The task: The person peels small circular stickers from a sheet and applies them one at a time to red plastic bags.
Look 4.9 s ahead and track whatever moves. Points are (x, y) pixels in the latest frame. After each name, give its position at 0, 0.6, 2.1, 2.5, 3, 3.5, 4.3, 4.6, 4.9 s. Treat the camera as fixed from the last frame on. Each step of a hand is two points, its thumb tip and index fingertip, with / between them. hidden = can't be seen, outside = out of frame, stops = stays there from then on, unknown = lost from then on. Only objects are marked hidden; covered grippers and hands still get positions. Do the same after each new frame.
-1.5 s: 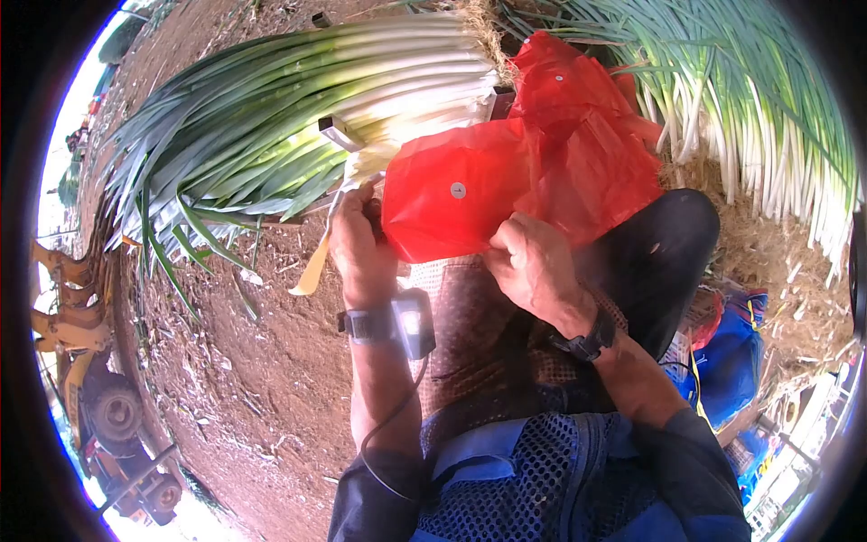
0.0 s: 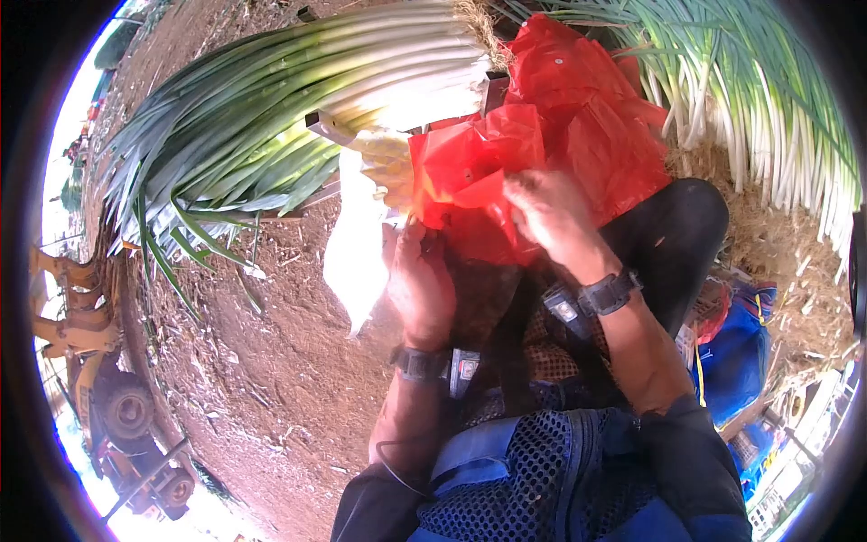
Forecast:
red plastic bag: (477, 183) (526, 187) (517, 161) stops
white and yellow sticker sheet: (363, 224) (362, 207) (383, 180) (383, 184) (378, 178) (388, 178) stops
left hand: (408, 224)/(404, 206) (408, 226)/(418, 220) (426, 236)/(402, 199) (423, 235)/(407, 201) (406, 231)/(412, 207) (420, 235)/(406, 204) (435, 238)/(410, 201) (439, 241)/(410, 199) (430, 238)/(409, 202)
right hand: (503, 177)/(505, 203) (622, 142)/(632, 151) (456, 214)/(452, 195) (458, 219)/(456, 209) (464, 228)/(457, 217) (467, 222)/(466, 213) (470, 216)/(470, 208) stops

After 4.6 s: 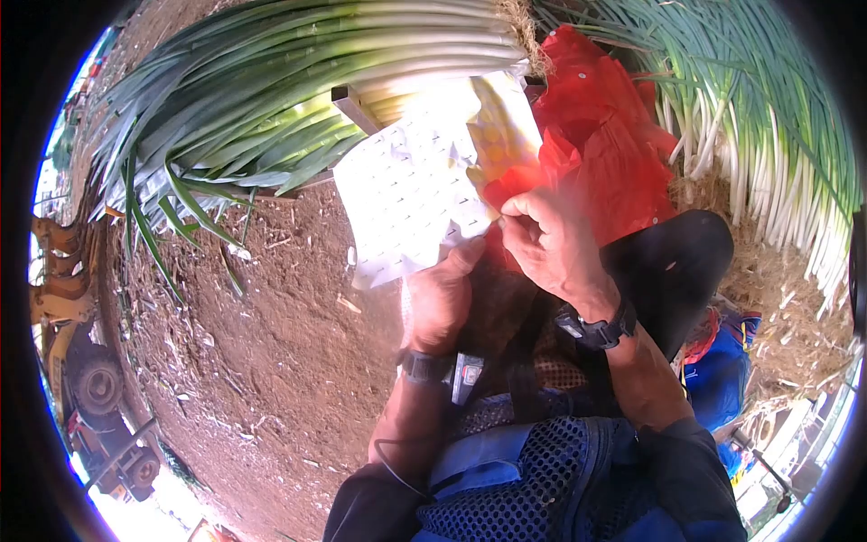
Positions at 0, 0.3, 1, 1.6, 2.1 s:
white and yellow sticker sheet: (431, 176) (434, 175) (423, 171) (416, 171) (413, 171)
left hand: (481, 246)/(450, 197) (471, 242)/(451, 200) (458, 244)/(452, 219) (475, 249)/(451, 211) (479, 250)/(453, 213)
right hand: (511, 221)/(517, 215) (512, 220)/(518, 212) (508, 229)/(504, 212) (488, 239)/(488, 222) (490, 235)/(496, 229)

